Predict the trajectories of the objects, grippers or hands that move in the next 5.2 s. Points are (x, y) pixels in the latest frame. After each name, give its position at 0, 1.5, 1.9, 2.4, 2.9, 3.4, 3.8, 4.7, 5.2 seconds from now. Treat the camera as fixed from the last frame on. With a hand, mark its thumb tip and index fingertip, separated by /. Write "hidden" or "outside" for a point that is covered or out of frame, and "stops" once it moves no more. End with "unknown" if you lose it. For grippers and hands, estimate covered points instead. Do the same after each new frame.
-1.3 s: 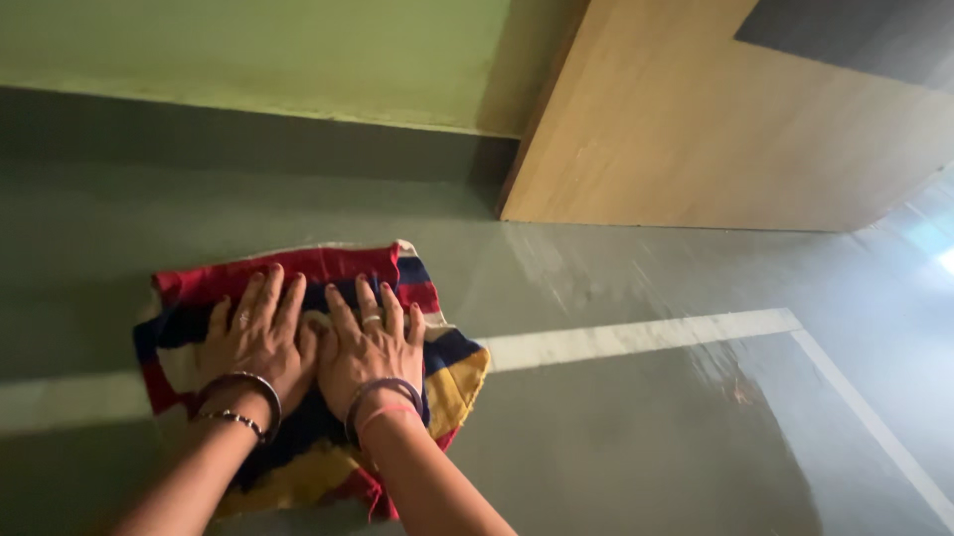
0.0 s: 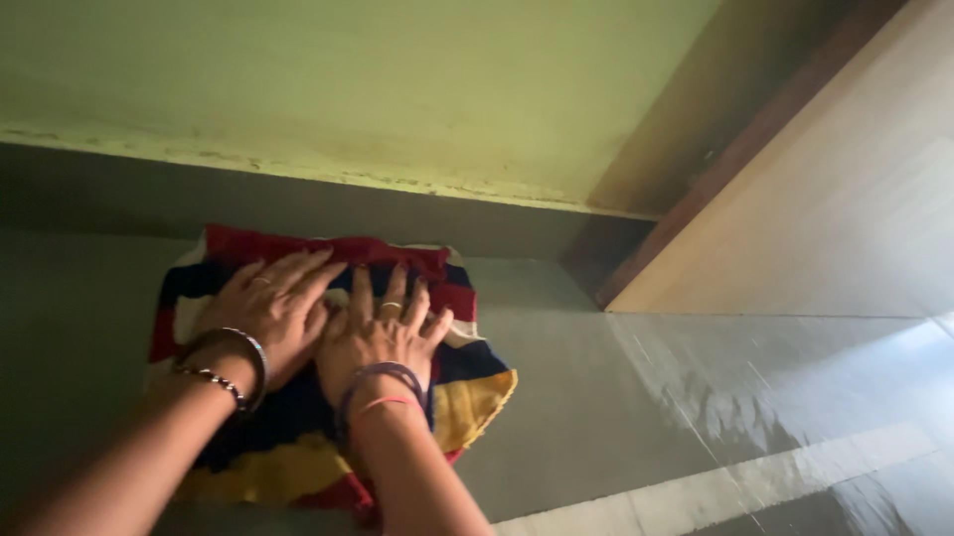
red, navy, yellow and white patterned cloth: (325, 365) (320, 409) (319, 415) (341, 462) (348, 465) (363, 393) (364, 435) (373, 479) (326, 420)
left hand: (323, 309)/(331, 258) (328, 357)/(311, 301) (321, 361)/(303, 306) (339, 406)/(325, 346) (355, 405)/(339, 348) (367, 334)/(350, 289) (358, 379)/(343, 327) (384, 434)/(351, 376) (335, 363)/(337, 312)
right hand: (339, 311)/(365, 264) (349, 364)/(350, 316) (337, 373)/(343, 325) (357, 421)/(365, 365) (373, 412)/(380, 365) (386, 344)/(391, 307) (380, 393)/(389, 344) (392, 426)/(395, 366) (353, 357)/(377, 310)

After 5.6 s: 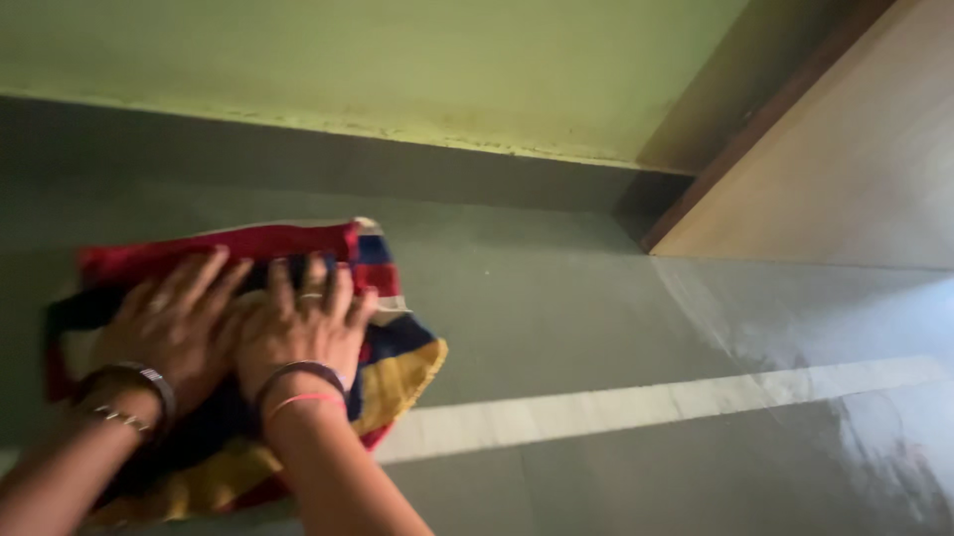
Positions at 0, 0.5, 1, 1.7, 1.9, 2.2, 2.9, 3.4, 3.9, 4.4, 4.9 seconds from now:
red, navy, yellow and white patterned cloth: (238, 365) (243, 404) (203, 308) (63, 254) (70, 284) (97, 341) (263, 417) (39, 367) outside (23, 283) (76, 262)
left hand: (246, 318)/(239, 259) (241, 354)/(214, 301) (202, 264)/(205, 206) (72, 199)/(52, 146) (72, 231)/(26, 191) (95, 292)/(41, 241) (268, 361)/(285, 289) (42, 311)/(43, 237) (3, 287)/outside (30, 238)/(34, 176) (61, 222)/(76, 172)
right hand: (258, 314)/(285, 260) (259, 351)/(265, 306) (207, 257)/(235, 206) (66, 184)/(99, 147) (61, 218)/(79, 182) (85, 285)/(90, 243) (266, 365)/(311, 307) (13, 306)/(63, 241) outside/(15, 215) (1, 228)/(37, 175) (53, 188)/(89, 150)

